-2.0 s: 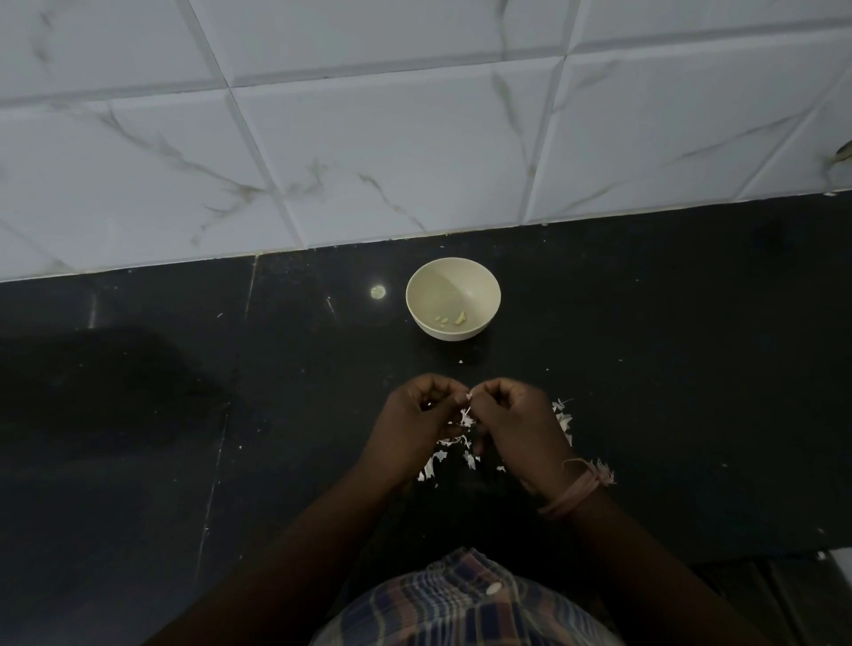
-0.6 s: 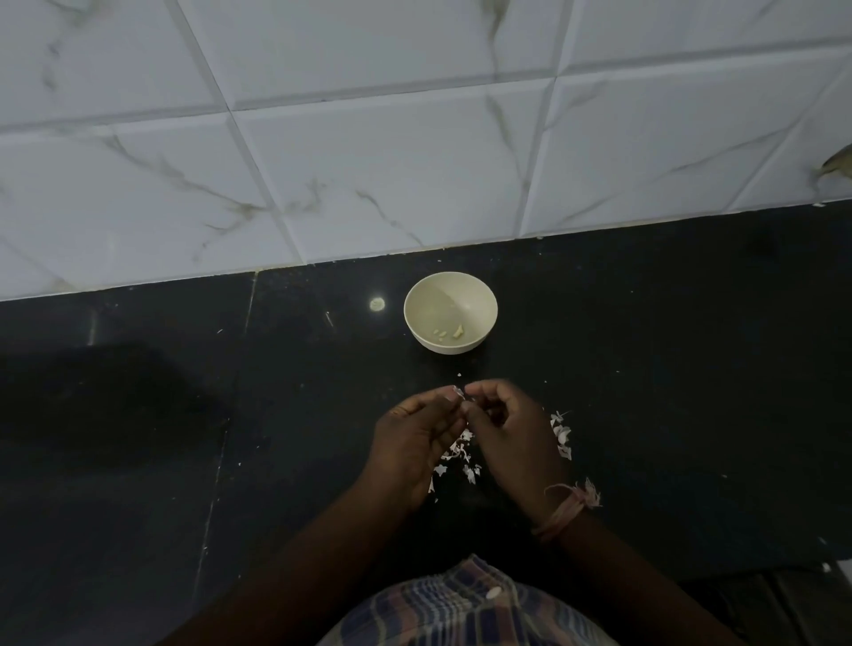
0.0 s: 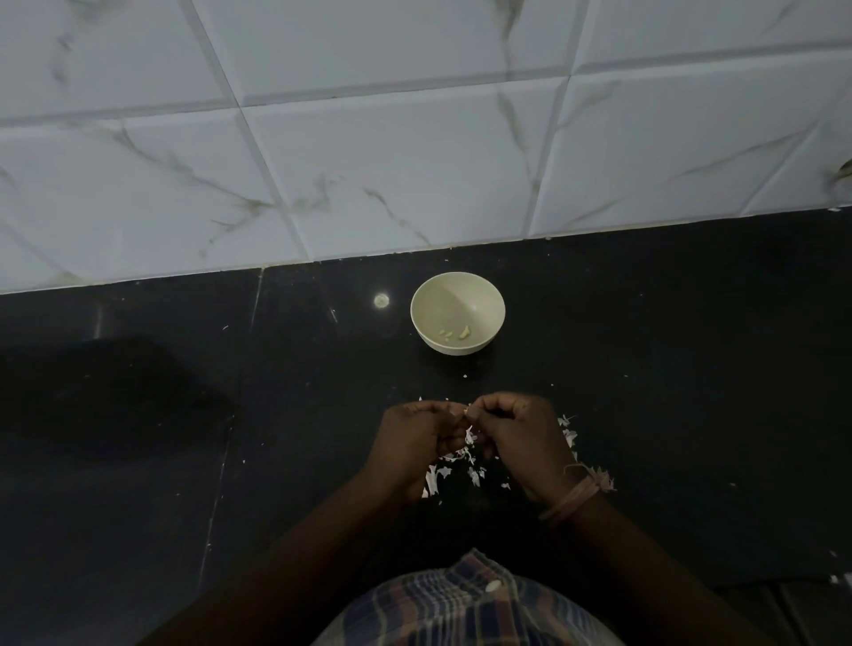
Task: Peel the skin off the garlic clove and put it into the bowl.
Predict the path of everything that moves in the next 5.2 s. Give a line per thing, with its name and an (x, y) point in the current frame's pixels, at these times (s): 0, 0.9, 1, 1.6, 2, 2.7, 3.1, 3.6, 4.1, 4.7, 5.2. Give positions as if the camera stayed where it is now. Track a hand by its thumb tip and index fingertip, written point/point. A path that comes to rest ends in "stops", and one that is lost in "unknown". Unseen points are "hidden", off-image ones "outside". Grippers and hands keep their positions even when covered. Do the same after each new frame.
small garlic clove: (467, 409) (467, 398) (466, 398) (465, 397) (453, 400) (457, 413) (461, 413) (458, 406) (456, 397) (454, 396) (458, 390)
left hand: (455, 417)/(469, 414) (464, 406)/(475, 403) (463, 407)/(473, 405) (457, 401)/(468, 391) (445, 401)/(450, 390) (439, 434)/(445, 422) (458, 424)/(465, 414) (453, 414)/(462, 414) (452, 400)/(458, 404) (452, 400)/(459, 409) (455, 396)/(468, 405)
right hand: (471, 410)/(466, 416) (473, 397)/(468, 405) (471, 399)/(466, 404) (482, 397)/(480, 390) (463, 401)/(458, 390) (461, 418)/(454, 419) (468, 412)/(460, 414) (467, 409)/(459, 412) (463, 401)/(458, 401) (460, 401)/(455, 402) (466, 393)/(456, 383)

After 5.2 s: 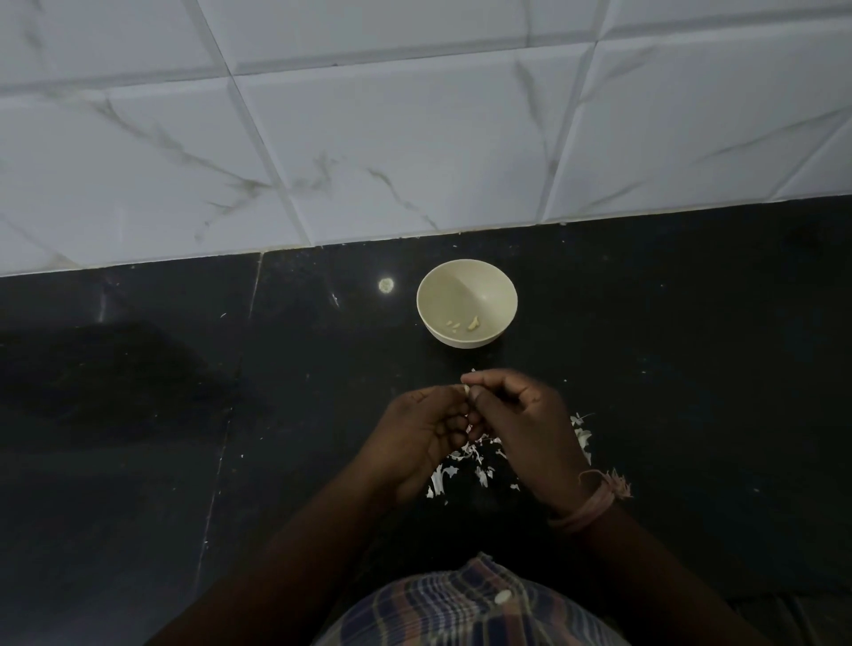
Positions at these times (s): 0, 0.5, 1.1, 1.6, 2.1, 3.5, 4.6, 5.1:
left hand: (464, 395)/(478, 405) (467, 395)/(470, 392) (463, 394)/(470, 396) (466, 400)/(473, 398) (469, 391)/(480, 389) (447, 393)/(458, 388) (455, 397)/(460, 392) (458, 398)/(461, 396)
right hand: (476, 392)/(465, 381) (478, 387)/(473, 383) (473, 396)/(472, 398) (468, 395)/(471, 403) (473, 391)/(476, 398) (503, 377)/(495, 408) (465, 390)/(462, 394) (463, 392)/(461, 397)

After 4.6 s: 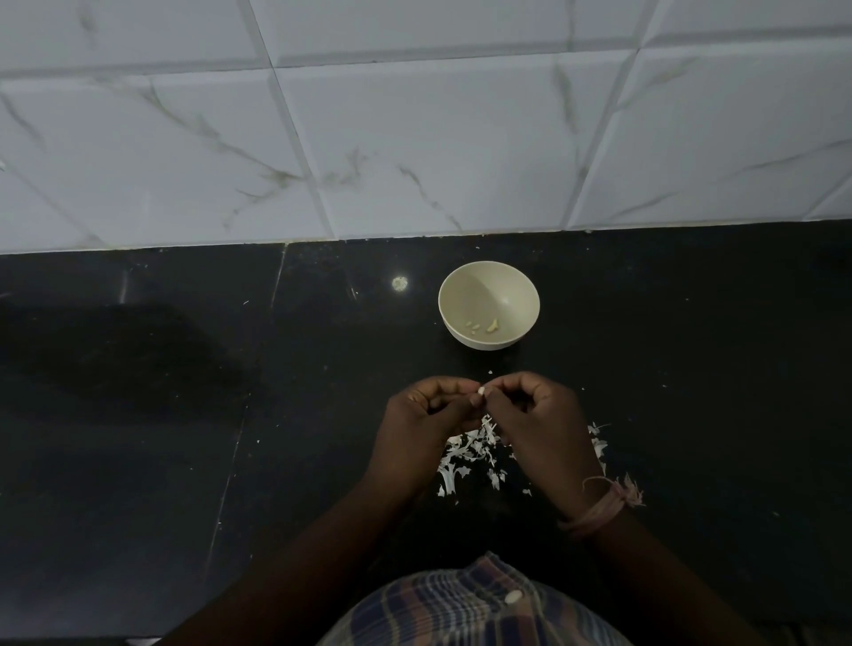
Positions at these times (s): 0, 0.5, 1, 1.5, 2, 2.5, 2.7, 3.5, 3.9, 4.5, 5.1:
small garlic clove: (481, 390) (483, 390) (487, 388) (489, 387) (486, 391) (483, 395) (484, 394) (473, 393) (465, 403) (478, 404) (484, 393)
left hand: (476, 398)/(480, 393) (478, 399)/(481, 397) (480, 397)/(489, 393) (483, 391)/(499, 393) (477, 400)/(495, 400) (479, 395)/(496, 397) (475, 397)/(494, 395) (473, 396)/(470, 387) (461, 409)/(468, 399) (478, 409)/(474, 399) (477, 393)/(477, 392)
right hand: (485, 391)/(483, 395) (484, 393)/(481, 397) (484, 389)/(485, 397) (488, 398)/(489, 398) (484, 403)/(487, 402) (486, 398)/(486, 399) (487, 398)/(487, 398) (510, 369)/(508, 416) (492, 402)/(493, 393) (485, 406)/(488, 381) (489, 396)/(502, 384)

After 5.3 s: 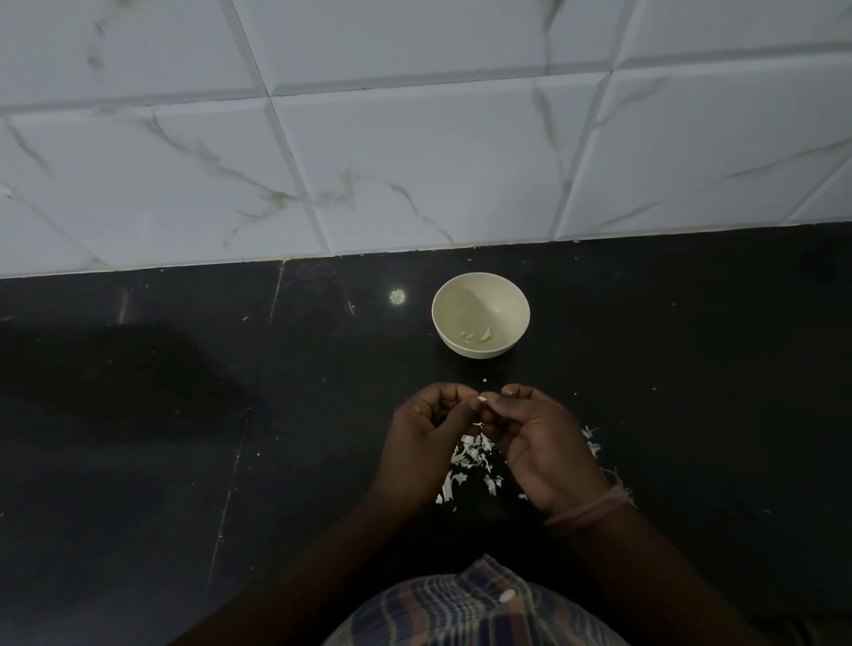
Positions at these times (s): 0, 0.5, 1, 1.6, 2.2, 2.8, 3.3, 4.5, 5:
small garlic clove: (482, 398) (470, 395) (470, 397) (477, 397) (475, 391) (475, 393) (488, 364) stops
left hand: (474, 401)/(478, 402) (464, 395)/(466, 395) (457, 401)/(465, 397) (469, 403)/(479, 397) (466, 391)/(477, 394) (468, 390)/(482, 400) (482, 361)/(492, 370) (478, 360)/(483, 352) (478, 365)/(486, 356)
right hand: (487, 402)/(499, 392) (487, 413)/(478, 392) (473, 399)/(468, 397) (483, 397)/(480, 414) (493, 389)/(483, 399) (485, 394)/(480, 389) (494, 365)/(485, 377) (496, 358)/(485, 356) (490, 354)/(481, 365)

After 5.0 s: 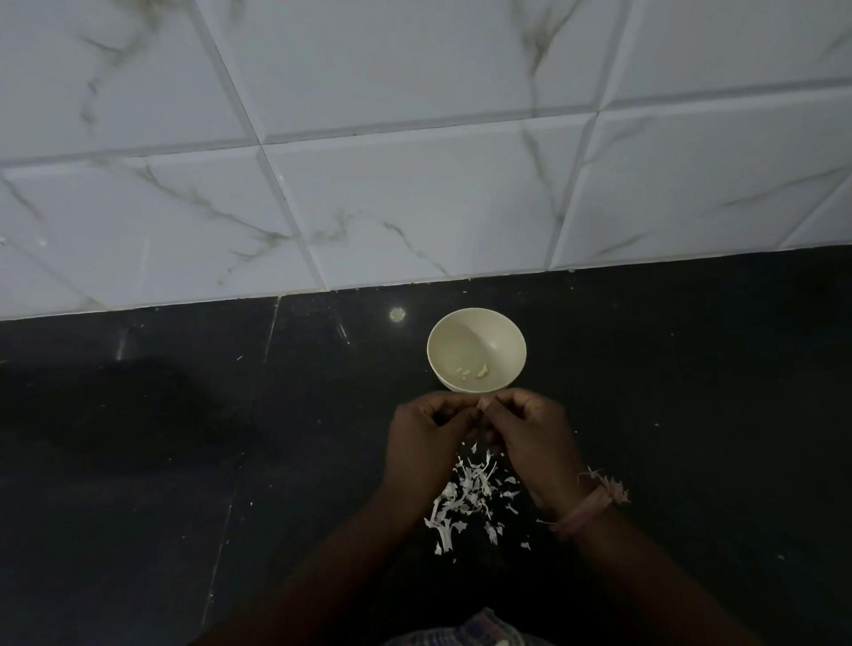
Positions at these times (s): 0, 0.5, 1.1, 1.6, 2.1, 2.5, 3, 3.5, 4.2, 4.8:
small garlic clove: (479, 402) (482, 370) (468, 368) stops
garlic clove with a thin stem: (567, 466) (567, 466) (567, 466) (573, 470) (495, 444) (482, 418) (489, 394) (498, 381) (509, 282) (556, 58)
left hand: (473, 411)/(482, 402) (460, 395)/(468, 381) (528, 481)/(553, 481) (551, 488)/(569, 480) (487, 447)/(494, 441) (477, 420)/(485, 408) (476, 403)/(491, 389) (478, 395)/(499, 383) (493, 292)/(509, 278) (532, 115)/(543, 84)
right hand: (485, 399)/(476, 410) (487, 368)/(480, 366) (603, 469)/(591, 464) (568, 475)/(571, 482) (496, 449)/(487, 450) (487, 418)/(482, 423) (487, 398)/(488, 403) (489, 392)/(489, 401) (513, 286)/(505, 290) (566, 98)/(547, 113)

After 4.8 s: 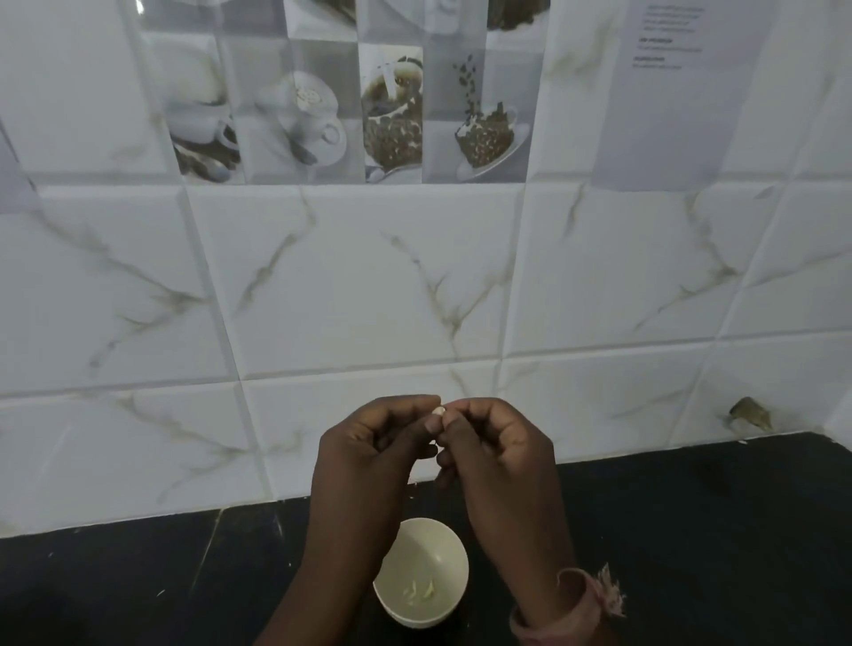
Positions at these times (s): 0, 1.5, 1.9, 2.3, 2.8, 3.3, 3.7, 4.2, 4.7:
garlic clove with a thin stem: (439, 412) (418, 523) (410, 576) (422, 605) (430, 611) (435, 611) (421, 614) (411, 622) (398, 618)
left hand: (435, 422)/(439, 407) (415, 534)/(419, 515) (407, 595)/(412, 569) (415, 614)/(420, 594) (422, 621)/(429, 605) (421, 621)/(431, 601) (417, 636)/(423, 607) (409, 641)/(412, 610) (395, 638)/(395, 607)
right hand: (453, 415)/(443, 424) (456, 531)/(445, 560) (430, 595)/(441, 630) (434, 600)/(427, 611) (437, 614)/(429, 627) (438, 609)/(429, 624) (433, 609)/(426, 635) (439, 633)/outside outside

